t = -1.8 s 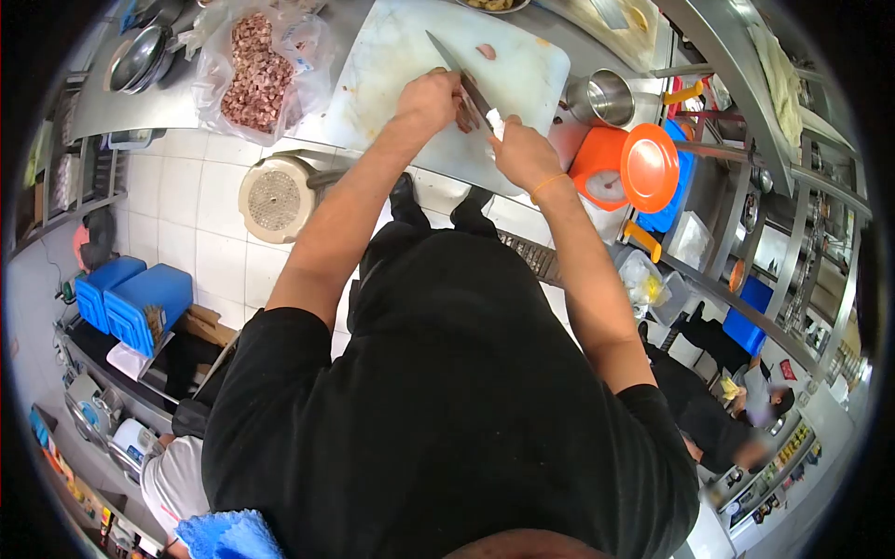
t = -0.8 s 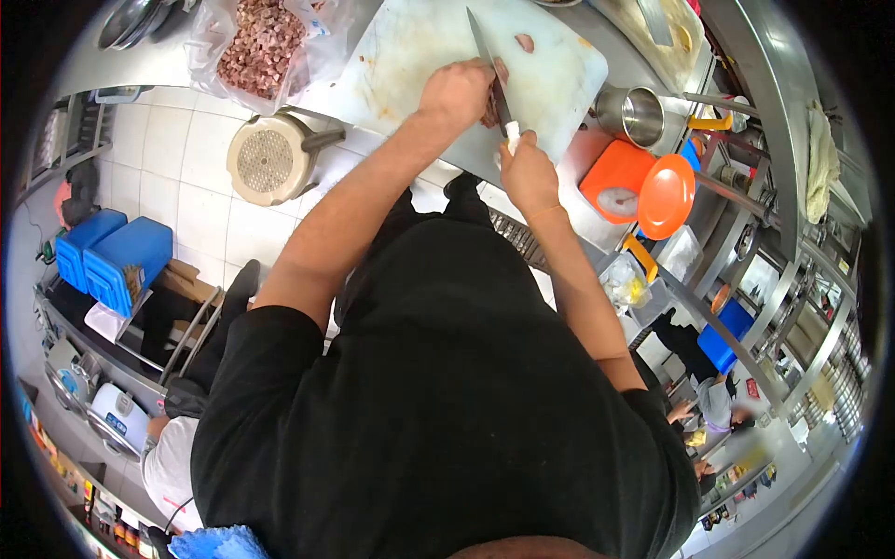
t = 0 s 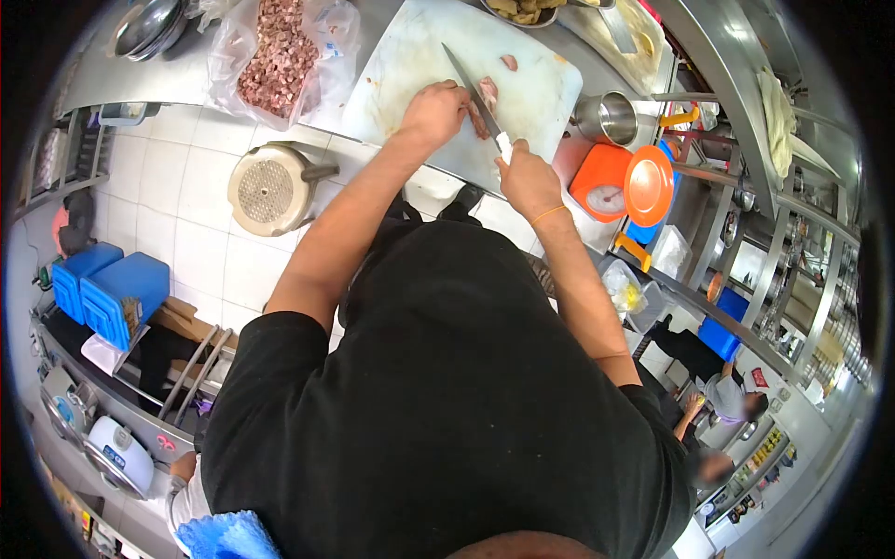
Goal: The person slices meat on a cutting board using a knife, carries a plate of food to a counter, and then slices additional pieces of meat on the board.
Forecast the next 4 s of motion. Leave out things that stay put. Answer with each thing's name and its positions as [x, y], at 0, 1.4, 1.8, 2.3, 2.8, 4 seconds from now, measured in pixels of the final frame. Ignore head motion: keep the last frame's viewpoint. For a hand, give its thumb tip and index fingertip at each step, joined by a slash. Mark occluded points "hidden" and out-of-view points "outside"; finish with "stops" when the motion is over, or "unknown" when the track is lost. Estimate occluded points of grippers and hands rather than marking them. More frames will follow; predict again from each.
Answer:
white-handled kitchen knife: [485, 112] [531, 138] [531, 134] [533, 138] [537, 140] [530, 130]
white plate of pale food: hidden outside outside outside hidden [211, 121]
left hand: [460, 110]/[464, 103] [443, 125]/[444, 108] outside outside outside [214, 164]/[242, 162]
right hand: [500, 162]/[519, 158] [531, 179]/[546, 173] [530, 178]/[546, 175] [526, 173]/[549, 175] [522, 175]/[546, 183] [528, 168]/[540, 164]

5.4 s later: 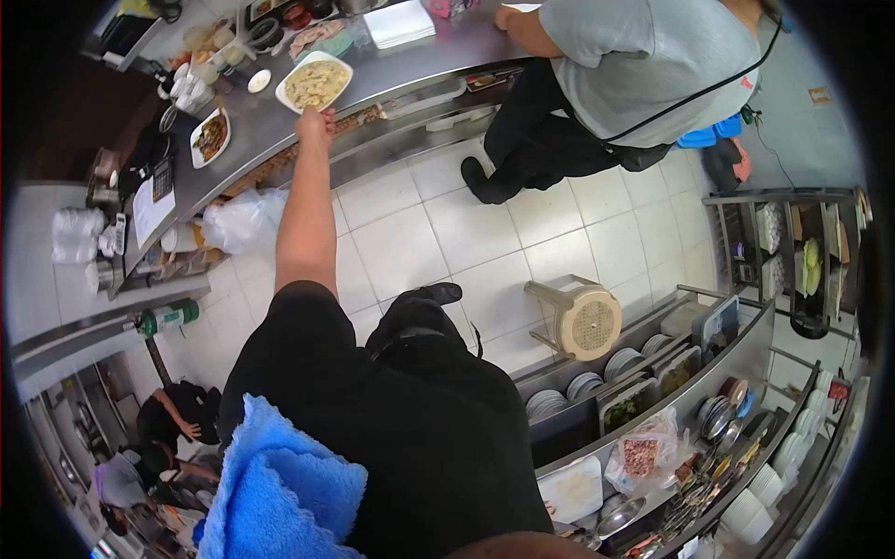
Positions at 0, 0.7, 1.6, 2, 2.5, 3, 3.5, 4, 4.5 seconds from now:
white-handled kitchen knife: hidden [510, 514] [514, 535] [516, 524] [516, 529] [521, 527] [516, 527] [501, 536] [494, 528]
left hand: [311, 108]/[323, 106] [416, 165]/[422, 172] [562, 504]/[564, 503] [559, 519]/[560, 520] [547, 521]/[547, 521] [548, 518]/[548, 518] [551, 519]/[551, 520] [552, 525]/[550, 529] [542, 516]/[540, 522]
right hand: [544, 497]/[537, 506] [502, 505]/[496, 503] [500, 532]/[493, 534] [501, 522]/[494, 526] [503, 528]/[494, 531] [506, 526]/[499, 528] [501, 528]/[493, 530] [486, 535]/[478, 536] [480, 526]/[473, 527]

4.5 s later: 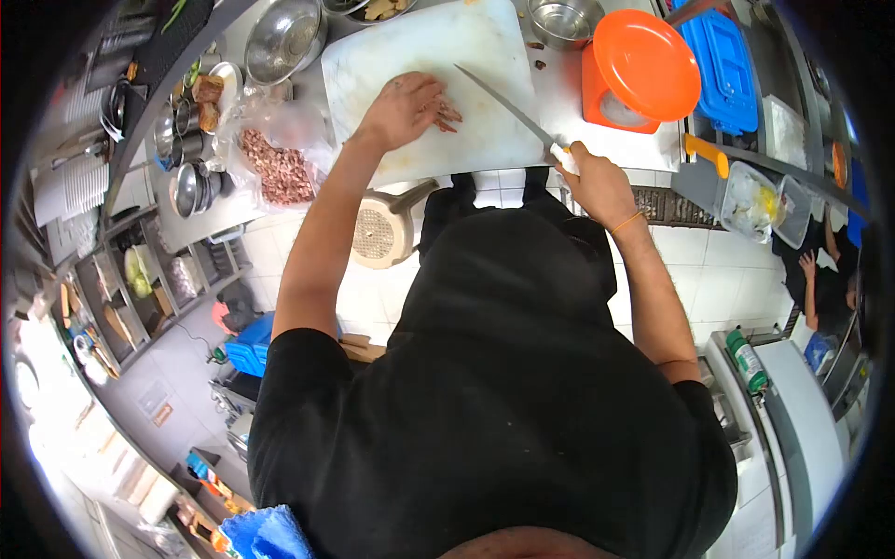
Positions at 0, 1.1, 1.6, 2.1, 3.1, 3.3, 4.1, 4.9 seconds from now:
white-handled kitchen knife: [537, 130] [456, 101] [438, 84] [435, 85] [417, 86] [424, 100] [428, 110] [420, 108]
bunch of cut meat strips: [441, 110] [433, 99] [434, 97] [436, 98] [427, 102] stops
left hand: [437, 110]/[440, 85] [440, 103]/[433, 90] [441, 103]/[435, 92] [436, 106]/[429, 94] [420, 109]/[420, 99] [415, 106]/[413, 98] [411, 108]/[410, 101] [404, 109]/[405, 103]
right hand: [560, 167]/[575, 158] [486, 138]/[502, 127] [472, 115]/[482, 103] [461, 118]/[477, 106] [443, 115]/[456, 100] [452, 133]/[467, 117] [457, 144]/[474, 132] [447, 142]/[463, 129]

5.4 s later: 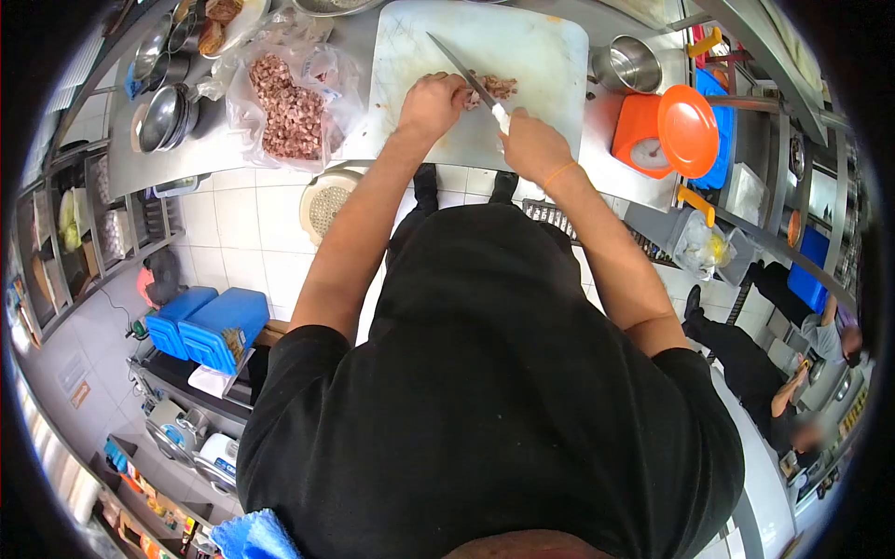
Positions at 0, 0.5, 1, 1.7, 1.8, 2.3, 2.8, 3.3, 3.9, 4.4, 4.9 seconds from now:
white-handled kitchen knife: [484, 95] [473, 87] [471, 82] [467, 97] [460, 96] [453, 93] [447, 90] [487, 90] [536, 131] [506, 144] [427, 132]
bunch of cut meat strips: [487, 89] [485, 88] [483, 89] [484, 88] [484, 88] [482, 88] [481, 87] [474, 92] [504, 83] [474, 86] [347, 90]
left hand: [459, 94]/[462, 88] [455, 94]/[458, 89] [449, 98]/[453, 95] [452, 111]/[454, 104] [452, 111]/[454, 104] [446, 109]/[450, 102] [442, 109]/[444, 106] [428, 113]/[430, 103] [523, 88]/[502, 63] [482, 85]/[480, 71] [355, 81]/[349, 69]
right hand: [503, 135]/[519, 125] [490, 128]/[504, 119] [487, 123]/[505, 116] [485, 136]/[500, 126] [479, 136]/[493, 128] [466, 128]/[484, 121] [463, 128]/[479, 115] [498, 128]/[515, 126] [538, 168]/[552, 174] [512, 174]/[526, 178] [446, 166]/[455, 158]

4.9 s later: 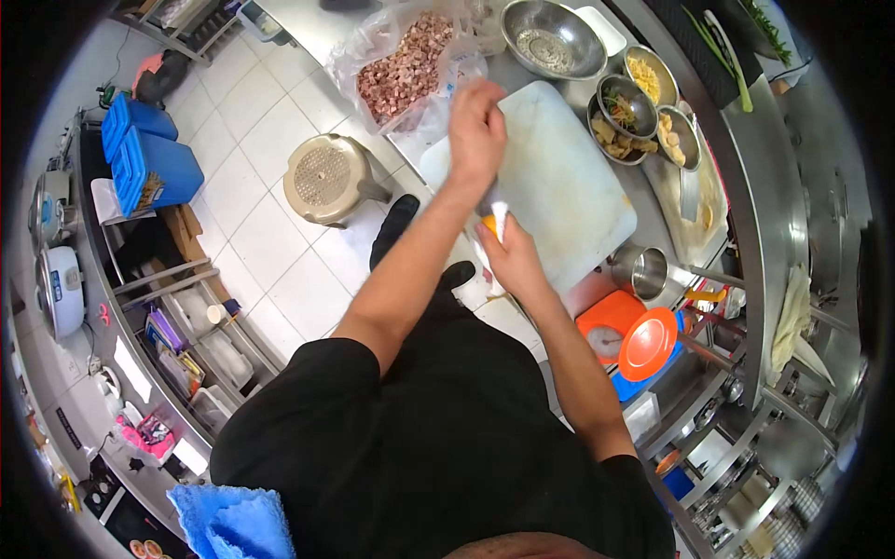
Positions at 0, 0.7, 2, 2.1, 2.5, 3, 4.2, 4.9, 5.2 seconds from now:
white-handled kitchen knife: [489, 191] [588, 225] [557, 218] [557, 216] [556, 220] stops
clear plastic bag of meat chunks: [447, 7] [447, 7] [447, 7] [447, 7] [452, 20] [458, 28] [452, 15] [453, 10] [447, 8]
left hand: [491, 107]/[501, 96] [428, 64]/[420, 34] [439, 73]/[431, 38] [424, 53]/[415, 24] outside [436, 10]/[438, 10] [451, 8]/[459, 5] [484, 42]/[496, 38] [488, 51]/[493, 42]
right hand: [478, 228]/[486, 229] [563, 262]/[572, 270] [545, 255]/[557, 255] [543, 254]/[556, 257] [542, 254]/[557, 258] [537, 247]/[550, 259] stops

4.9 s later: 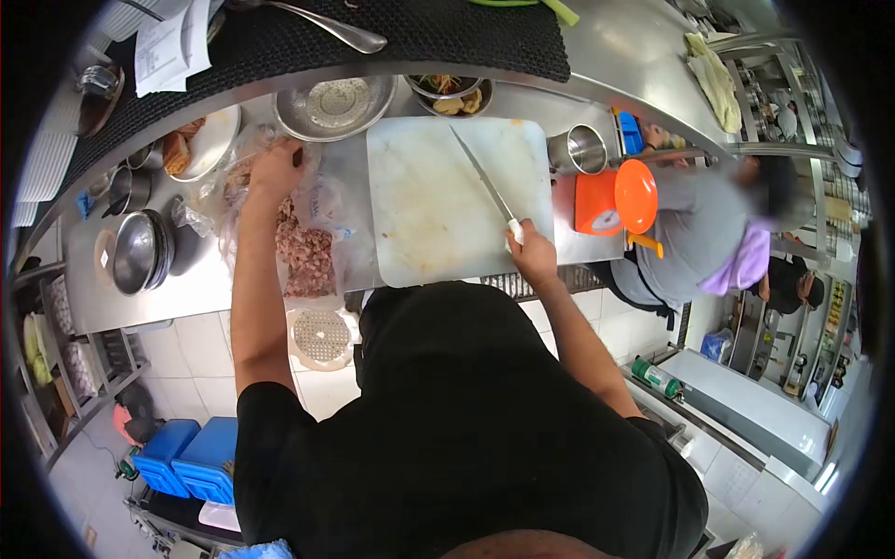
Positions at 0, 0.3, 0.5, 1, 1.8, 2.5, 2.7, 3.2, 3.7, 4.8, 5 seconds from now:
white-handled kitchen knife: [501, 204] [501, 203] [500, 202] [506, 215] [516, 237] [538, 250] [536, 254] [537, 248] [516, 236] [548, 257] [547, 258]
long dark chunk of meat: hidden hidden hidden [229, 172] [453, 211] [462, 218] [462, 219] [463, 218] [460, 217] [468, 218] [472, 223]
left hand: [299, 161]/[301, 146] [311, 162]/[302, 149] [299, 157]/[287, 149] [205, 178]/[208, 168] [442, 217]/[419, 203] [462, 226]/[453, 212] [465, 227]/[455, 215] [462, 228]/[456, 215] [461, 226]/[455, 213] [480, 219]/[463, 206] [486, 217]/[468, 208]

